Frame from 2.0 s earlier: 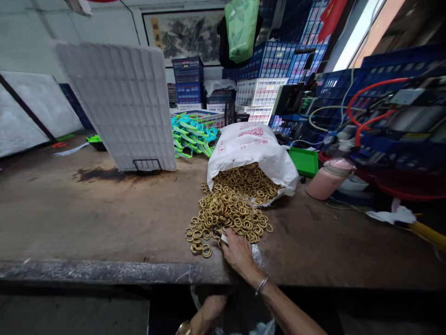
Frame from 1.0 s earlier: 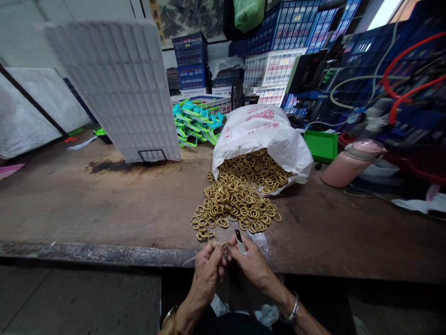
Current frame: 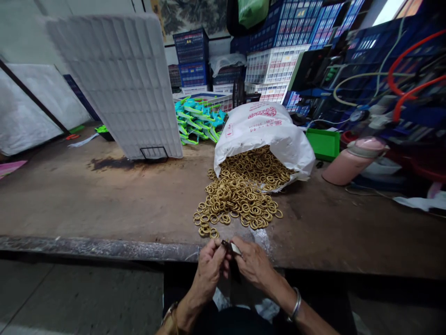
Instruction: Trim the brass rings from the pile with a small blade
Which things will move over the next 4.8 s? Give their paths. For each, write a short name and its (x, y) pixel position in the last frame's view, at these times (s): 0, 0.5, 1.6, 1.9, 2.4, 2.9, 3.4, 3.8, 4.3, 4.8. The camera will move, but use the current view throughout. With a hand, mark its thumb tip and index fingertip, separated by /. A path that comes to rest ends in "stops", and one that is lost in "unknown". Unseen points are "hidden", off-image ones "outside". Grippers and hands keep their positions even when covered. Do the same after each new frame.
small blade with white-wrapped handle: (232, 247) (234, 227) (229, 217) (218, 232) (225, 227) (247, 230) (248, 232) (240, 244) (237, 225) (229, 218)
brass ring: hidden hidden hidden hidden (220, 233) (235, 238) (236, 241) (232, 242) (229, 245) (209, 262)
left hand: (226, 244)/(227, 250) (226, 252)/(229, 260) (217, 245)/(216, 253) (209, 244)/(205, 255) (215, 242)/(213, 237) (237, 243)/(237, 245) (235, 241)/(236, 251) (232, 238)/(232, 248) (227, 245)/(232, 256) (213, 240)/(214, 246)
right hand: (240, 255)/(232, 254) (238, 231)/(234, 229) (231, 218)/(229, 219) (221, 235)/(218, 230) (228, 233)/(225, 229) (240, 233)/(238, 237) (238, 235)/(239, 241) (245, 251)/(236, 251) (241, 230)/(236, 230) (231, 220)/(229, 222)

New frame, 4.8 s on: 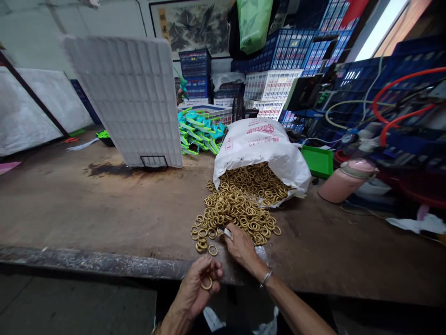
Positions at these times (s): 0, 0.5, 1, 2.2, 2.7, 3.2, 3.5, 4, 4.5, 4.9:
small blade with white-wrapped handle: (227, 233) (244, 237) (245, 234) (230, 252) (236, 241) (230, 244) (232, 247) (226, 257) (233, 241) (232, 243)
brass ring: hidden (231, 243) (231, 248) (224, 253) (223, 253) hidden hidden hidden hidden hidden
brass ring: hidden hidden hidden hidden hidden hidden (221, 251) (219, 262) (221, 253) (222, 257)
left hand: (211, 257)/(212, 263) (222, 243)/(223, 241) (225, 245)/(226, 250) (221, 248)/(219, 253) (221, 254)/(218, 261) (218, 246)/(220, 258) (218, 255)/(217, 264) (217, 255)/(215, 256) (217, 252)/(218, 254) (220, 253)/(221, 259)
right hand: (229, 235)/(227, 237) (233, 242)/(237, 245) (234, 237)/(236, 241) (237, 260)/(228, 259) (236, 246)/(233, 249) (220, 246)/(222, 255) (226, 250)/(227, 255) (230, 261)/(227, 265) (224, 243)/(228, 258) (224, 246)/(226, 251)

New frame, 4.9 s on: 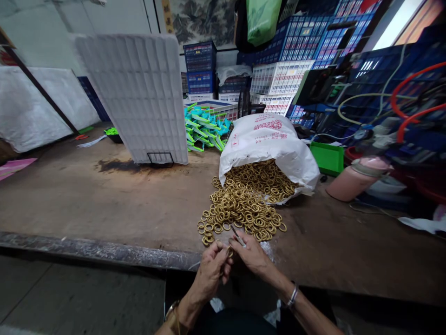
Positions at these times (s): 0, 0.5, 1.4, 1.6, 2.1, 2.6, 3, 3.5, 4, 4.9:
small blade with white-wrapped handle: (238, 237) (235, 248) (234, 237) (229, 228) (229, 229) (237, 239) (235, 240) (239, 246) (229, 252) hidden
brass ring: (229, 250) (227, 248) (227, 261) (220, 260) hidden hidden hidden hidden hidden hidden
brass ring: hidden hidden hidden hidden hidden (226, 247) (225, 247) (227, 251) (224, 254) (224, 259)
left hand: (227, 247)/(228, 252) (225, 245)/(225, 252) (224, 253)/(224, 261) (218, 247)/(223, 254) (211, 244)/(214, 253) (222, 243)/(224, 246) (227, 248)/(227, 255) (225, 249)/(225, 257) (224, 250)/(223, 257) (222, 259)/(222, 268)
right hand: (231, 240)/(232, 245) (238, 254)/(235, 256) (240, 243)/(235, 241) (231, 231)/(231, 229) (237, 234)/(232, 232) (228, 245)/(230, 251) (226, 243)/(229, 249) (233, 246)/(233, 254) (238, 261)/(229, 255) unknown

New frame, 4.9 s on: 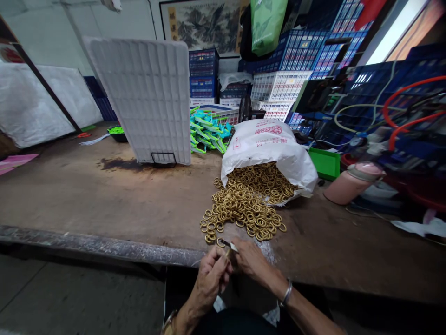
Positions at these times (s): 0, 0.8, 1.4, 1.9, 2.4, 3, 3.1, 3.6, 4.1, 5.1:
small blade with white-wrapped handle: hidden (228, 226) (234, 240) (238, 237) (232, 250) (230, 232) (225, 229) (223, 227) (233, 229) (234, 232)
brass ring: (228, 254) (203, 255) hidden hidden hidden hidden hidden hidden hidden hidden
brass ring: hidden hidden (224, 243) (227, 247) (226, 249) (214, 265) (211, 264) (210, 260) hidden hidden
left hand: (227, 253)/(226, 263) (207, 240)/(208, 247) (225, 241)/(224, 248) (224, 245)/(226, 254) (228, 245)/(225, 252) (216, 247)/(218, 257) (213, 246)/(215, 255) (212, 246)/(211, 250) (218, 239)/(220, 237) (222, 241)/(223, 244)

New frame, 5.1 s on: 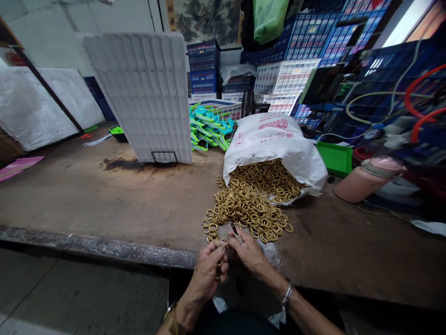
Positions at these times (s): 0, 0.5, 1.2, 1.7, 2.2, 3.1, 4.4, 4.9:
small blade with white-wrapped handle: (237, 234) (234, 241) (232, 240) (226, 243) (237, 237) (233, 249) (242, 235) (259, 257)
brass ring: (225, 245) (225, 246) (208, 269) (204, 267) hidden hidden hidden hidden
brass ring: hidden hidden (223, 243) (225, 247) (228, 252) (225, 251) hidden hidden
left hand: (223, 245)/(225, 247) (222, 244)/(222, 250) (209, 248)/(213, 255) (208, 249)/(207, 254) (227, 255)/(230, 249) (223, 248)/(222, 256) unknown
right hand: (228, 238)/(230, 243) (234, 246)/(231, 249) (234, 245)/(231, 242) (232, 248)/(226, 241) (226, 248)/(228, 248) (236, 254)/(231, 257) (245, 239)/(242, 240) (247, 266)/(248, 272)

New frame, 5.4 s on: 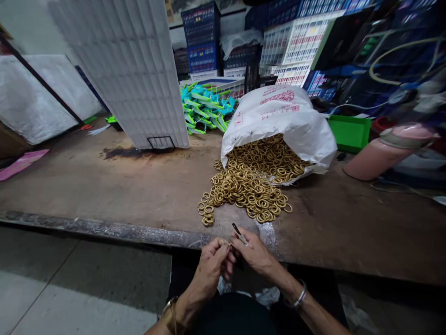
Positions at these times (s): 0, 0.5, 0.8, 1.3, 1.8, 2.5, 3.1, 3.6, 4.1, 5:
small blade with white-wrapped handle: (240, 235) (239, 244) (238, 245) (218, 221) (223, 214) (245, 227) (239, 239) (229, 218) (221, 211) (237, 228)
brass ring: (229, 246) (229, 239) (228, 240) (219, 253) (205, 259) hidden hidden (217, 268) (206, 259) hidden
brass ring: hidden hidden hidden hidden hidden (232, 236) (231, 239) (225, 243) (208, 251) hidden
left hand: (228, 243)/(231, 255) (230, 238)/(232, 247) (229, 240)/(230, 250) (217, 249)/(222, 257) (207, 238)/(210, 247) (233, 236)/(232, 244) (231, 235)/(230, 242) (222, 243)/(225, 252) (210, 237)/(212, 240) (223, 236)/(225, 246)
right hand: (232, 237)/(233, 244) (245, 250)/(238, 250) (246, 251)/(239, 248) (224, 226)/(215, 217) (223, 218)/(220, 220) (235, 231)/(239, 240) (245, 246)/(237, 246) (233, 223)/(229, 223) (223, 213)/(222, 213) (226, 231)/(226, 236)

